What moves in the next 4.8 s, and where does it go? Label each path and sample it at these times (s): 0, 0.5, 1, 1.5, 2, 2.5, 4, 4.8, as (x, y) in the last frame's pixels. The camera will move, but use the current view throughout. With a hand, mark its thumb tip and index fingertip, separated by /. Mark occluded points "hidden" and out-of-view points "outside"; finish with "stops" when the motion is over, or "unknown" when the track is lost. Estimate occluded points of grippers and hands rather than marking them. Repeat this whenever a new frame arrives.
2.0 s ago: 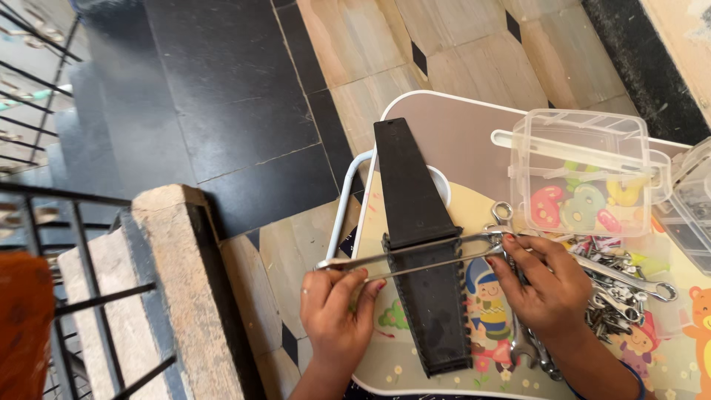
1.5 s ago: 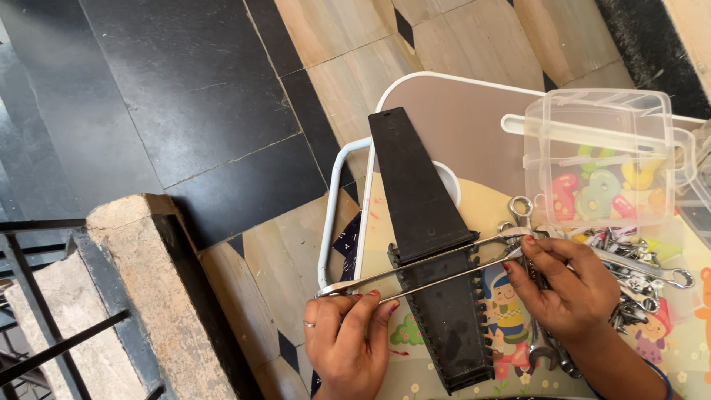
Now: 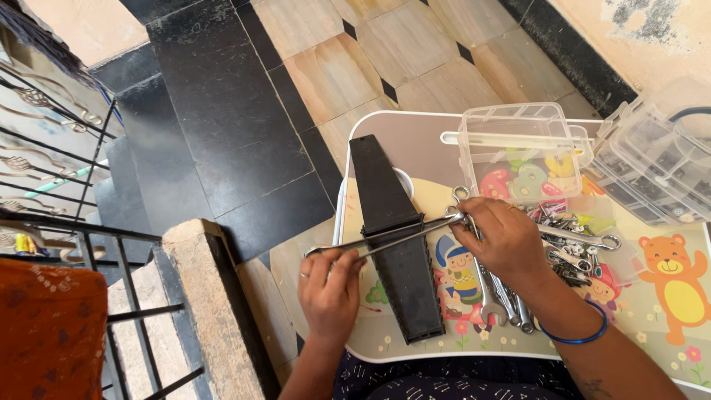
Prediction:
large silver combination wrench: (402, 239) (394, 229) (391, 227) (394, 235) (394, 239) (394, 240) (389, 235) (370, 230)
left hand: (361, 258)/(353, 251) (349, 240)/(345, 225) (349, 231)/(348, 219) (358, 241)/(353, 236) (369, 250)/(356, 250) (367, 252)/(357, 255) (365, 268)/(355, 261) (350, 268)/(338, 260)
right hand: (455, 225)/(465, 208) (442, 237)/(453, 216) (436, 239)/(454, 227) (434, 237)/(451, 225) (436, 238)/(453, 226) (437, 239)/(452, 224) (439, 216)/(448, 196) (440, 231)/(436, 225)

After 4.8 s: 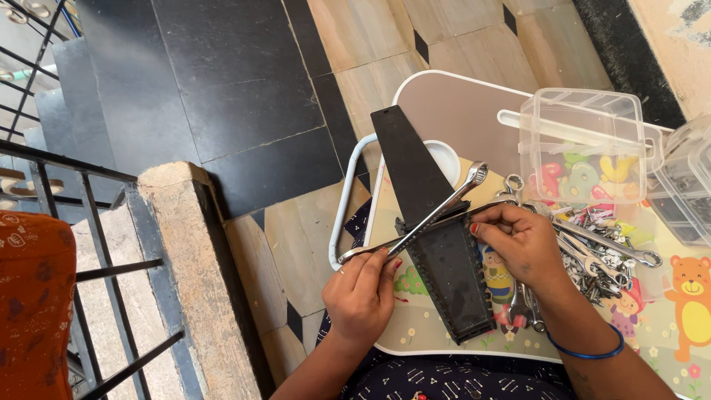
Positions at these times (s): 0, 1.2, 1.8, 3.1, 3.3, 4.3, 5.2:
large silver combination wrench: (424, 222) (444, 222) (447, 237) (444, 231) (445, 231) (433, 236) (428, 234)
left hand: (393, 260)/(384, 249) (401, 250)/(405, 239) (406, 255)/(410, 245) (395, 251)/(406, 235) (394, 250)/(407, 234) (366, 249)/(345, 227) (373, 257)/(347, 223)
right hand: (479, 229)/(475, 221) (476, 233)/(474, 223) (502, 220)/(505, 208) (499, 230)/(501, 215) (499, 230)/(500, 214) (509, 233)/(523, 207) (506, 238)/(513, 208)

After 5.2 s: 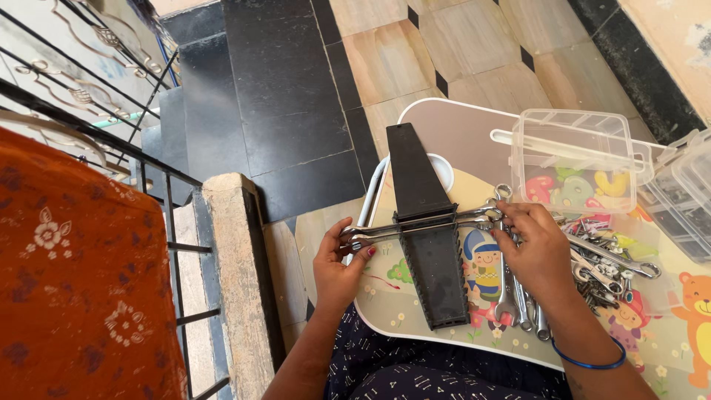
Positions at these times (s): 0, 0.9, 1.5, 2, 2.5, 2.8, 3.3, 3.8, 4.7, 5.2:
large silver combination wrench: (422, 229) (415, 229) (403, 233) stops
shorter silver combination wrench: (503, 267) (503, 267) (503, 267) (503, 267) (518, 263) (519, 267) (516, 266) (515, 270) (504, 303) (495, 290)
medium silver combination wrench: (602, 251) (602, 251) (602, 251) (602, 251) (602, 251) (602, 251) (602, 251) (602, 251) (585, 258) (575, 271)
left hand: (373, 249)/(351, 218) (375, 247)/(367, 236) (404, 271)/(390, 250) (550, 328)/(554, 309) (523, 269)/(500, 267) (526, 271)/(498, 268) (521, 275)/(495, 269) (518, 275)/(497, 272) (491, 270)/(507, 278) (494, 265)/(501, 268)
right hand: (495, 233)/(498, 204) (497, 235)/(502, 208) (651, 285)/(671, 262) (675, 329)/(691, 308) (674, 335)/(689, 316) (678, 337)/(691, 317) (673, 339)/(686, 320) (668, 339)/(681, 321) (630, 290)/(632, 272) (609, 321)/(615, 310)

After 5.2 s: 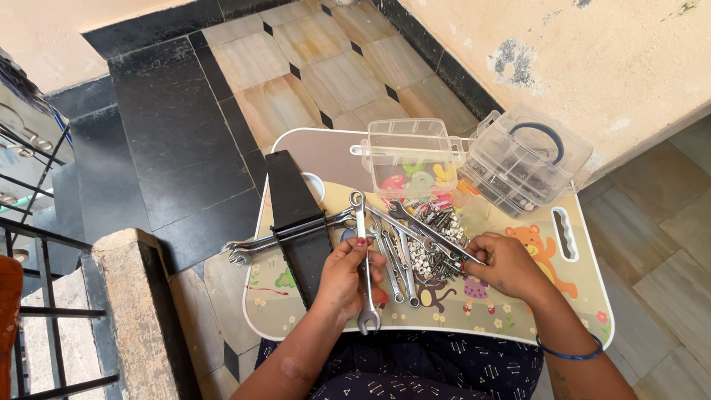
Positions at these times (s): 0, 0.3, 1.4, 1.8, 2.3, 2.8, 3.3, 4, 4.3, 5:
shorter silver combination wrench: (363, 261) (370, 251) (387, 252) (386, 253) (406, 267) (403, 266) (398, 273) (375, 247) stops
medium silver combination wrench: (438, 237) (441, 239) (402, 249) (434, 246) (449, 255) (411, 264) (407, 270) (386, 239) stops
left hand: (362, 241)/(369, 243) (368, 242)/(377, 234) (390, 248)/(397, 237) (342, 235)/(395, 237) (368, 237)/(418, 246) (386, 243)/(419, 245) (410, 257)/(419, 243) (377, 231)/(391, 216) (377, 230)/(389, 210) (381, 230)/(391, 208)
right hand: (466, 270)/(470, 261) (472, 266)/(467, 264) (426, 287)/(423, 281) (485, 267)/(481, 256) (440, 209)/(430, 204) (404, 213)/(401, 207) (400, 212)/(405, 205) (415, 288)/(406, 279) (419, 280)/(406, 274) (420, 283)/(404, 277)

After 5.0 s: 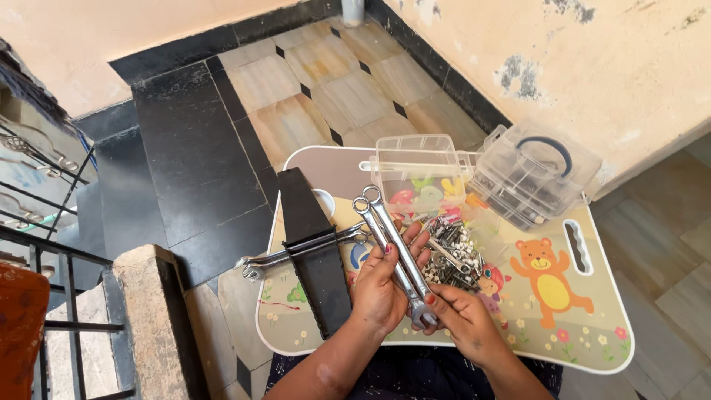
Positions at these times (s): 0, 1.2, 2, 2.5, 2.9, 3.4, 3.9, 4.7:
shorter silver combination wrench: (388, 258) (393, 262) (402, 258) (380, 266) stops
medium silver combination wrench: (400, 251) (493, 242) (494, 252) (502, 254) (411, 290) (402, 300) (397, 318) (311, 245)
left hand: (391, 244)/(401, 222) (408, 273)/(396, 245) (409, 261)/(396, 229) (439, 305)/(440, 286) (428, 316)/(431, 307) (379, 334)/(397, 333) (357, 321)/(383, 324) (271, 262)/(261, 242)
right hand: (432, 298)/(415, 291) (518, 291)/(506, 292) (526, 302)/(507, 299) (532, 300)/(510, 298) (456, 345)/(444, 326) (453, 296)/(478, 249) (462, 289)/(458, 267) (362, 242)/(358, 228)

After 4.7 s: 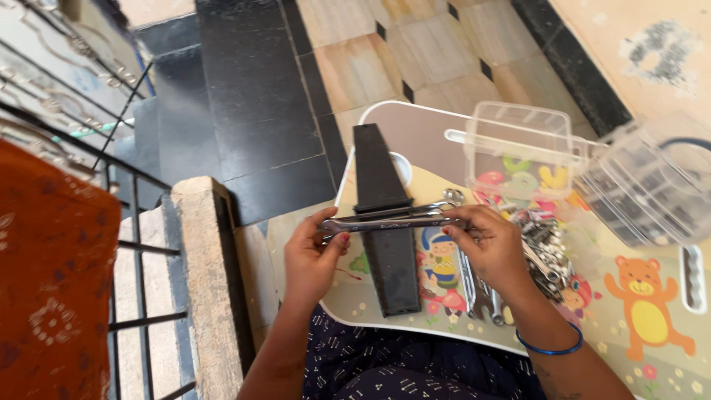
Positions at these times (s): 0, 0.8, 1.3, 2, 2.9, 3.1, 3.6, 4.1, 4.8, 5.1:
medium silver combination wrench: (391, 224) (390, 221) (389, 224) (436, 223) (422, 247) (403, 230) (394, 218) (391, 218) stops
left hand: (345, 235)/(336, 210) (345, 231)/(336, 218) (348, 239)/(337, 227) (401, 279)/(383, 250) (381, 268)/(377, 260) (365, 239)/(358, 230) (362, 229)/(353, 219) (361, 228)/(349, 220) (354, 227)/(341, 219) (353, 226)/(343, 213)
right hand: (450, 232)/(447, 216) (433, 221)/(439, 211) (443, 219)/(452, 202) (430, 250)/(420, 228) (480, 233)/(503, 202) (448, 230)/(450, 218) (433, 220)/(430, 213) (428, 217)/(426, 210) (417, 215)/(419, 208) (427, 215)/(418, 207)

